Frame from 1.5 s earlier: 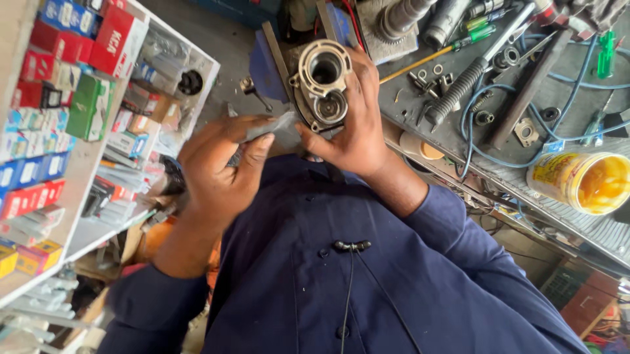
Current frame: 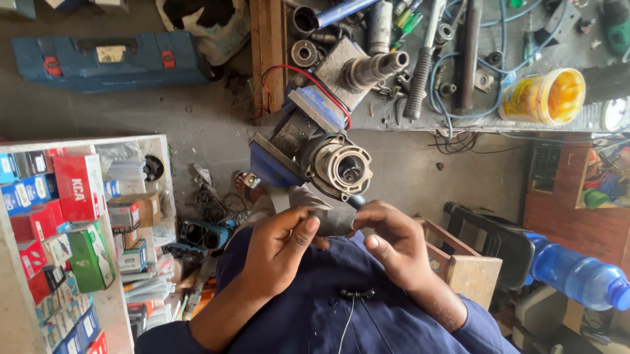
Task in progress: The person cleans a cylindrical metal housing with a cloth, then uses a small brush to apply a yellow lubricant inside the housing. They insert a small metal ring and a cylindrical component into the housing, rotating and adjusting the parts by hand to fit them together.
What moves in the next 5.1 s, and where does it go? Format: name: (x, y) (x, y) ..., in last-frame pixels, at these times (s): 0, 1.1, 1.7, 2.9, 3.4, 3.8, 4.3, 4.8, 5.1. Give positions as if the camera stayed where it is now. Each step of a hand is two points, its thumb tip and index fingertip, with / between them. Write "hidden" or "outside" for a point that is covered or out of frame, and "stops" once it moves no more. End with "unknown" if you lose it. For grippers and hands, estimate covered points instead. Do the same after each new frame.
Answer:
piece of grey and yellow sandpaper: (325, 209) (366, 186) (393, 154) (363, 196) (353, 171) (357, 178) (351, 171) (350, 173) (345, 176)
left hand: (313, 222)/(327, 218) (353, 183)/(345, 120) (357, 185)/(346, 124) (357, 204)/(350, 201) (327, 197)/(311, 182) (361, 181)/(319, 118) (355, 179)/(333, 132) (349, 178)/(332, 130) (345, 178)/(329, 127)
right hand: (369, 241)/(358, 222) (378, 187)/(358, 180) (401, 158)/(409, 163) (370, 196)/(384, 178) (389, 164)/(380, 154) (396, 189)/(379, 184) (384, 183)/(358, 182) (371, 190)/(348, 183) (354, 193)/(345, 187)

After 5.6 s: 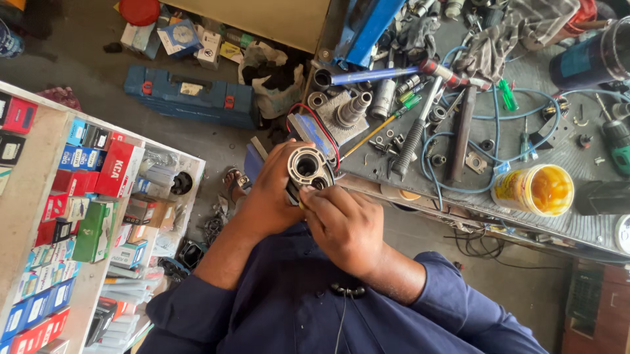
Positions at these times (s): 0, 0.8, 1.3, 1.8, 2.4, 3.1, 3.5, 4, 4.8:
piece of grey and yellow sandpaper: (304, 195) (318, 190) (305, 186) (320, 188) (316, 188) (317, 189) (316, 190) (322, 194) (329, 190)
right hand: (308, 207)/(304, 195) (325, 210)/(318, 204) (310, 207)/(304, 197) (343, 206)/(334, 201) (329, 202)/(332, 199) (327, 202)/(329, 201) (329, 202)/(328, 202) (333, 208)/(331, 205) (354, 202)/(339, 198)

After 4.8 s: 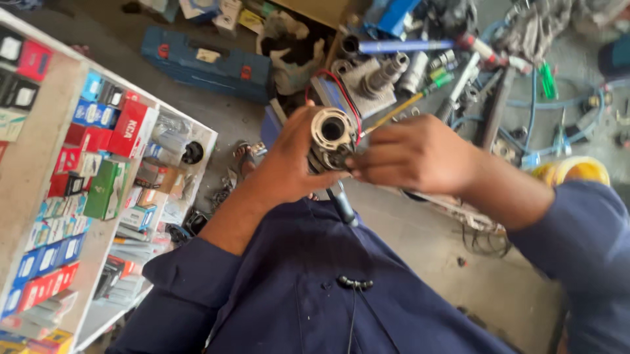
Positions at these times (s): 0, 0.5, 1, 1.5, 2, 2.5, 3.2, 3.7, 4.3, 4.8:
piece of grey and yellow sandpaper: (350, 160) (343, 153) (337, 157) (341, 151) (333, 157) (343, 158) (337, 169) (344, 164) (343, 157) (338, 155)
left hand: (345, 176)/(334, 114) (346, 174)/(336, 116) (341, 171)/(333, 113) (342, 171)/(332, 115) (343, 168)/(337, 118) (346, 169)/(339, 114) (343, 170)/(343, 119) (348, 179)/(345, 120) (346, 176)/(341, 118) (345, 172)/(335, 118)
right hand: (377, 175)/(361, 169) (371, 167)/(360, 164) (342, 172)/(340, 164) (359, 171)/(354, 167) (332, 168)/(334, 165) (348, 162)/(350, 161) (342, 175)/(339, 170) (373, 184)/(360, 176) (369, 174)/(352, 166) (372, 160)/(349, 156)

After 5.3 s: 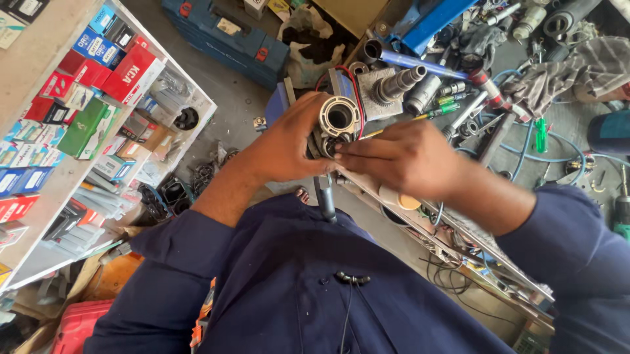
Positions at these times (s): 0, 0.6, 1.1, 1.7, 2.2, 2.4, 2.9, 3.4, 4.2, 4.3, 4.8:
piece of grey and yellow sandpaper: (339, 149) (338, 146) (376, 142) (382, 159) (375, 154) (378, 165) (355, 173) (359, 168) (349, 176) (350, 175) (375, 152)
left hand: (334, 166)/(340, 101) (338, 169)/(339, 108) (341, 170)/(343, 110) (340, 171)/(342, 110) (343, 172)/(348, 114) stops
right hand: (363, 169)/(345, 159) (371, 160)/(348, 151) (392, 145)/(380, 141) (389, 160)/(392, 153) (378, 144)/(382, 152) (381, 155)/(381, 153) (349, 172)/(346, 172) (348, 162)/(350, 161) (338, 171)/(342, 169) (345, 164)/(346, 166) (372, 154)/(368, 146)

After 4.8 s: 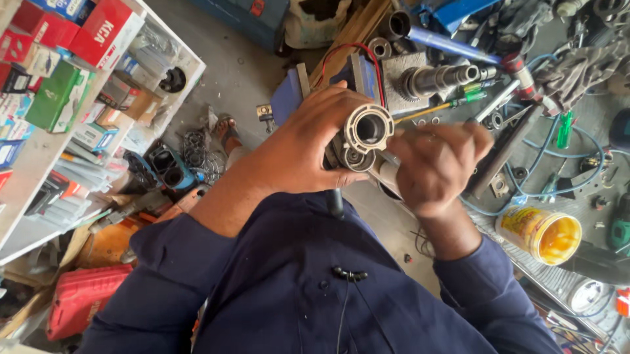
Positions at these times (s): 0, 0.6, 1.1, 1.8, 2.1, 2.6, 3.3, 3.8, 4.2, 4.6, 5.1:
piece of grey and yellow sandpaper: (394, 148) (393, 143) (527, 145) (548, 110) stops
yellow tub of grease: (539, 234) (539, 234) (539, 234) (539, 234) (557, 240) (544, 239) (544, 242) (548, 237) stops
left hand: (363, 179)/(376, 112) (363, 179)/(375, 108) (360, 174)/(371, 113) (311, 198)/(290, 167) (390, 240)/(411, 232) (478, 203)/(517, 209) (448, 240)/(478, 220) (499, 293)/(535, 262) (342, 240)/(378, 186) (296, 191)/(352, 142) (293, 188)/(349, 148)
right hand: (396, 155)/(394, 150) (408, 151)/(391, 137) (546, 144)/(553, 138) (626, 276)/outside (495, 226)/(571, 259) (493, 209)/(564, 238) (494, 210)/(567, 243) (509, 212)/(563, 233) (444, 220)/(487, 240) (363, 209)/(403, 211) (411, 192)/(453, 197)

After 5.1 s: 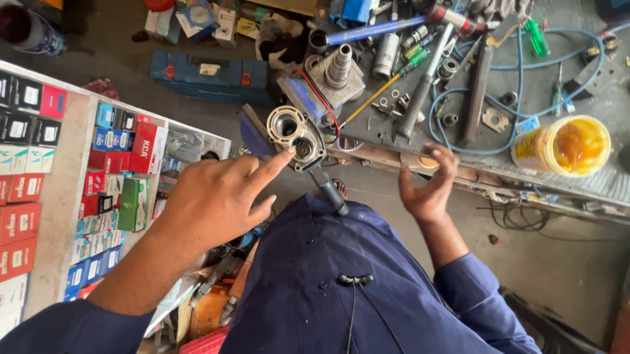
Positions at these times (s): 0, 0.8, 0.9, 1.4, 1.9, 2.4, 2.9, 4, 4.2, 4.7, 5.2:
left hand: (268, 198)/(288, 149) (279, 202)/(288, 145) (285, 203)/(287, 145) (357, 201)/(300, 151) (356, 138)/(308, 140) (383, 219)/(353, 161) (332, 184)/(298, 153) (308, 215)/(297, 160) (293, 205)/(296, 150) (259, 185)/(285, 158) (295, 220)/(285, 162)
right hand: (405, 165)/(434, 152) (422, 140)/(441, 125) (422, 140)/(441, 125) (423, 140)/(440, 124) (424, 140)/(439, 125) (423, 140)/(436, 127) (421, 141)/(435, 128) (419, 140)/(431, 129) stops

